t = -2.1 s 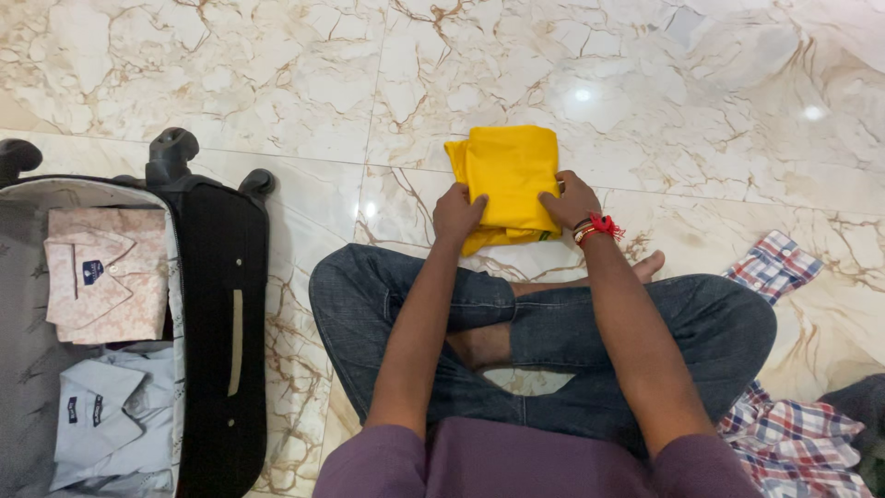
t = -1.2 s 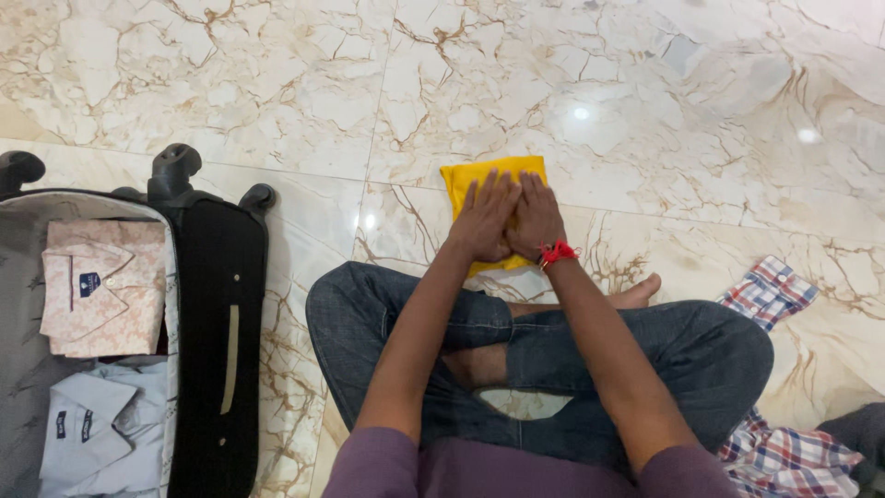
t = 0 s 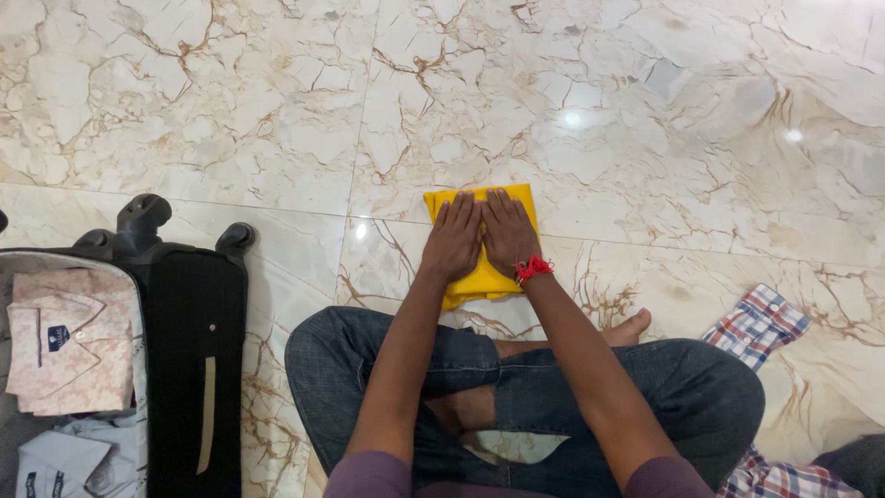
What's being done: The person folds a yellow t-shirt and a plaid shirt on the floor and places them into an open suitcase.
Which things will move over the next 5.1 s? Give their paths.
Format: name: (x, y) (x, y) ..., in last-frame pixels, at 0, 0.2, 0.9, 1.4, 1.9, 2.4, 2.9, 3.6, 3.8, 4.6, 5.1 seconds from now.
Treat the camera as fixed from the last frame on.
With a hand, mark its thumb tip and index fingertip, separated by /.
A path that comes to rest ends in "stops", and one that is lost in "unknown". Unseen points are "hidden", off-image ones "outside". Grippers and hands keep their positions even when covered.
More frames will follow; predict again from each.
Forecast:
yellow t-shirt: (481, 241) (486, 242) (499, 239) (510, 228) (524, 203) (521, 209) (519, 236) (519, 231) (521, 217) (520, 226) (525, 211)
left hand: (481, 236)/(477, 202) (483, 237)/(467, 197) (512, 287)/(487, 217) (475, 218)/(434, 194) (479, 226)/(446, 198) (499, 261)/(487, 247) (479, 229)/(463, 222) (485, 217)/(483, 201) (486, 212)/(481, 187) (488, 203)/(472, 199) (481, 184)/(475, 176)
right hand: (485, 232)/(485, 200) (490, 227)/(504, 192) (526, 230)/(539, 221) (534, 217)/(543, 203) (522, 258)/(516, 247) (536, 253)/(530, 238) (554, 215)/(572, 205) (553, 204)/(555, 201) (565, 198)/(566, 194) (551, 202)/(561, 196) (567, 180)/(570, 176)

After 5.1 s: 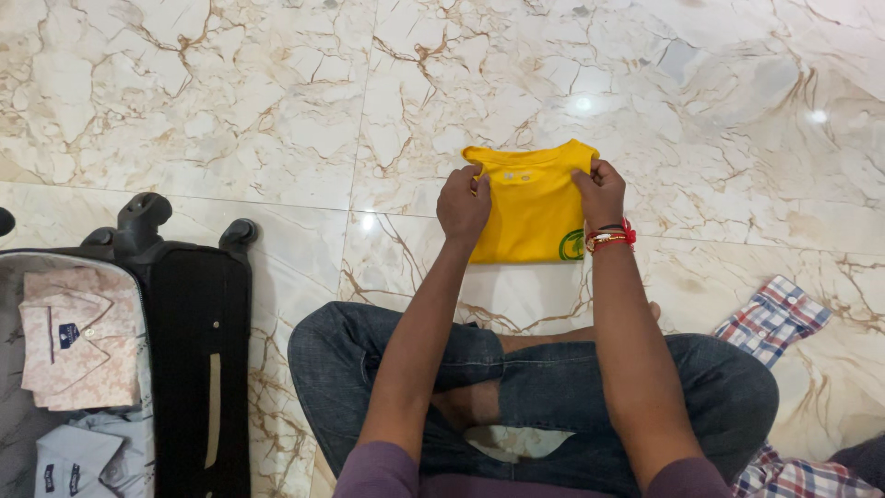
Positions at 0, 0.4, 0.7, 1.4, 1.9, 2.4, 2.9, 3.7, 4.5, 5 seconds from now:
yellow t-shirt: (531, 205) (529, 208) (525, 204) (520, 219) (520, 239) (523, 227) (521, 234) (597, 251) (508, 291) (513, 281)
left hand: (485, 179)/(478, 170) (514, 208)/(503, 172) (520, 222)/(503, 179) (519, 238)/(485, 192) (510, 249)/(456, 208) (498, 251)/(457, 233) (497, 240)/(488, 235) (561, 284)/(540, 232) (467, 246)/(510, 230) (441, 226)/(488, 218)
right hand: (573, 172)/(576, 168) (557, 187)/(581, 164) (516, 208)/(531, 179) (514, 218)/(535, 186) (511, 242)/(535, 209) (501, 263)/(528, 222) (499, 269)/(522, 232) (649, 248)/(609, 206) (554, 287)/(538, 250) (549, 289)/(542, 249)

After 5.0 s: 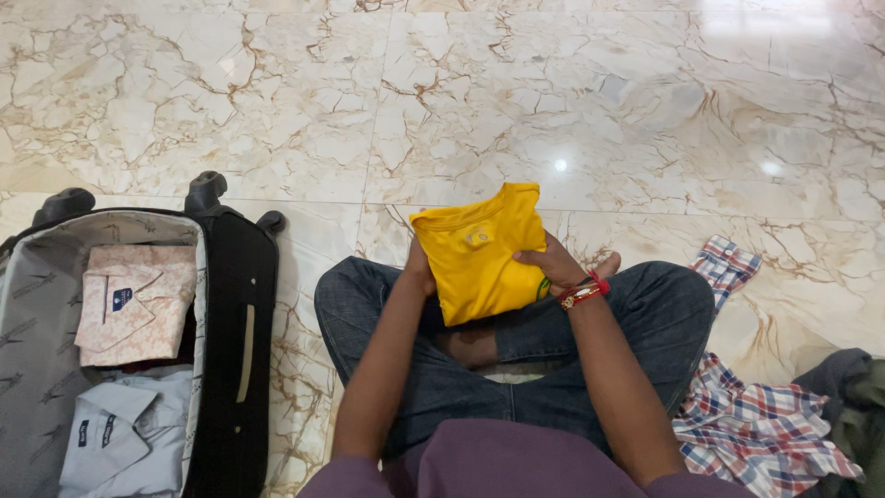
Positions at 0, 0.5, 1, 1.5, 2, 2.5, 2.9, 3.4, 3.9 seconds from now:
yellow t-shirt: (484, 256) (491, 262) (487, 267) (520, 249) (664, 178) (620, 173) (522, 151) (457, 173) (439, 142)
black wheeled suitcase: (133, 354) (133, 354) (155, 340) (290, 192) (493, 152) (499, 156) (508, 157) stops
left hand: (423, 210)/(461, 206) (225, 250)/(166, 243) (290, 220)/(262, 237) (419, 205)/(393, 207) (572, 252)/(567, 229) (471, 264)/(457, 248) (421, 188)/(469, 177) (430, 174)/(427, 161) (419, 145)/(398, 123)
right hand: (513, 257)/(507, 230) (512, 260)/(505, 234) (507, 266)/(501, 238) (537, 254)/(536, 221) (686, 200)/(716, 151) (632, 187)/(656, 140) (566, 164)/(570, 110) (499, 174)/(501, 156) (476, 150)/(485, 129)

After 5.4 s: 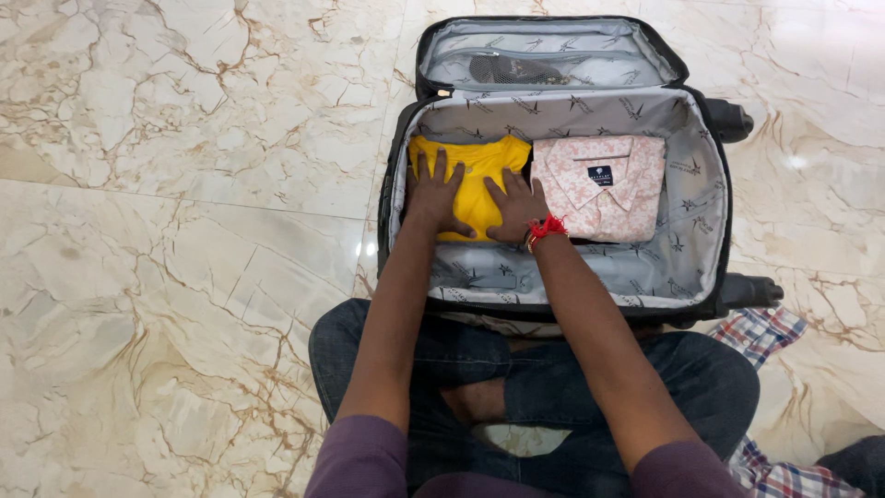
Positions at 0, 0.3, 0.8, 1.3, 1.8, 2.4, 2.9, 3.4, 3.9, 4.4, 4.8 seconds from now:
yellow t-shirt: (470, 185) (469, 185) (133, 468) stops
black wheeled suitcase: (553, 183) (553, 183) (547, 174) (545, 188) (545, 187) (543, 190) (507, 177) (334, 187) (170, 325) (144, 364) (124, 417)
red, white and blue plaid shirt: (781, 476) (781, 476) (781, 476) (781, 476) (781, 476) (781, 476) (781, 476) (781, 476) (746, 469) (735, 454) (871, 173)
left hand: (470, 240)/(460, 163) (468, 229)/(463, 166) (451, 253)/(443, 221) (442, 288)/(435, 260) (443, 283)/(435, 256) (443, 284)/(436, 257) (412, 255)/(387, 249) (279, 290)/(255, 300) (258, 430)/(234, 432) (265, 405)/(230, 374) (412, 331)/(399, 297)
right hand: (491, 235)/(489, 178) (491, 234)/(493, 180) (564, 261)/(567, 220) (655, 258)/(717, 231) (650, 264)/(680, 244) (647, 263)/(674, 246) (604, 238)/(628, 220) (593, 253)/(605, 207) (740, 453)/(768, 419) (759, 439)/(771, 426) (786, 231)/(801, 200)

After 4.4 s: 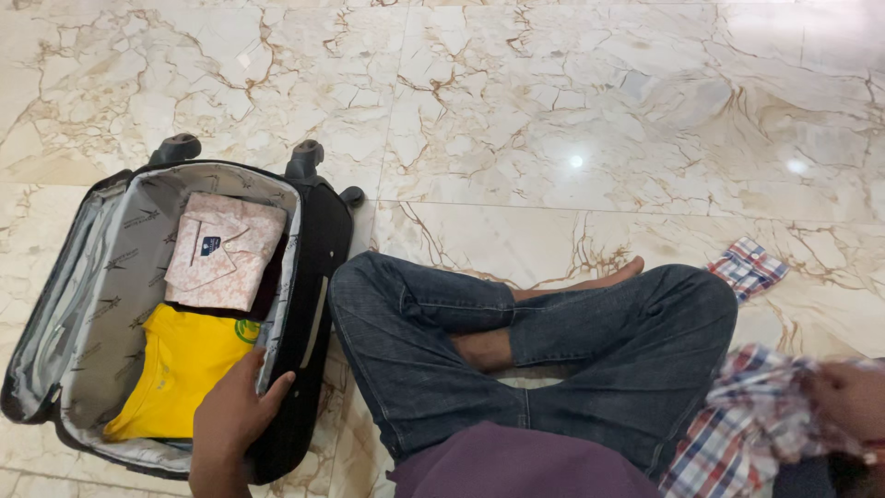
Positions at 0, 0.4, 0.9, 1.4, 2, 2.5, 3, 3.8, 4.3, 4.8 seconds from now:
red, white and blue plaid shirt: (758, 415) (822, 100) (528, 225) (533, 220) (538, 202) (565, 185) (507, 240) (512, 209) (473, 260) (479, 282)
left hand: (291, 377)/(258, 353) (423, 293)/(410, 263) (489, 291)/(484, 257) (487, 291)/(481, 258) (529, 287)/(515, 249) (363, 196)/(355, 192) (559, 220)/(558, 144) (541, 229)/(519, 237) (563, 406)/(567, 350) (464, 416)/(461, 370)
right hand: (781, 400)/(793, 388) (764, 171)/(772, 140) (605, 254)/(590, 241) (622, 229)/(625, 216) (620, 193)/(617, 195) (829, 76)/(830, 92) (591, 175)/(587, 161) (655, 68)/(648, 68) (464, 350)/(429, 318) (547, 372)/(516, 337)

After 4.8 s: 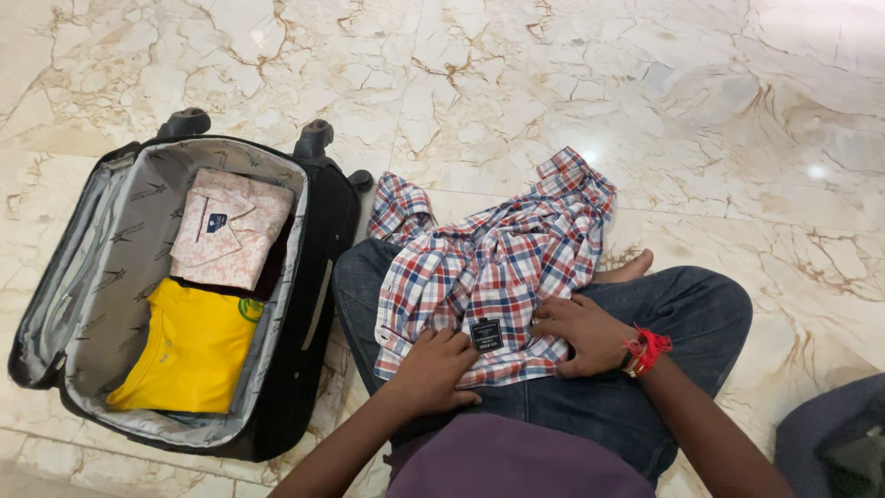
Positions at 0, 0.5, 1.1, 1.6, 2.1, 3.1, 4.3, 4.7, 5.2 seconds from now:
red, white and blue plaid shirt: (495, 274) (507, 248) (505, 359) (523, 205) outside (519, 119) (522, 136) (525, 129) (518, 123)
left hand: (473, 406)/(472, 361) (442, 316)/(438, 299) (362, 445)/(364, 420) (427, 83)/(421, 105) outside (446, 205)/(443, 201) (473, 221)/(449, 207) (434, 206)/(422, 207) (521, 233)/(512, 211)
right hand: (558, 368)/(529, 332) (606, 282)/(597, 263) (695, 394)/(665, 371) (649, 100)/(661, 104) unknown

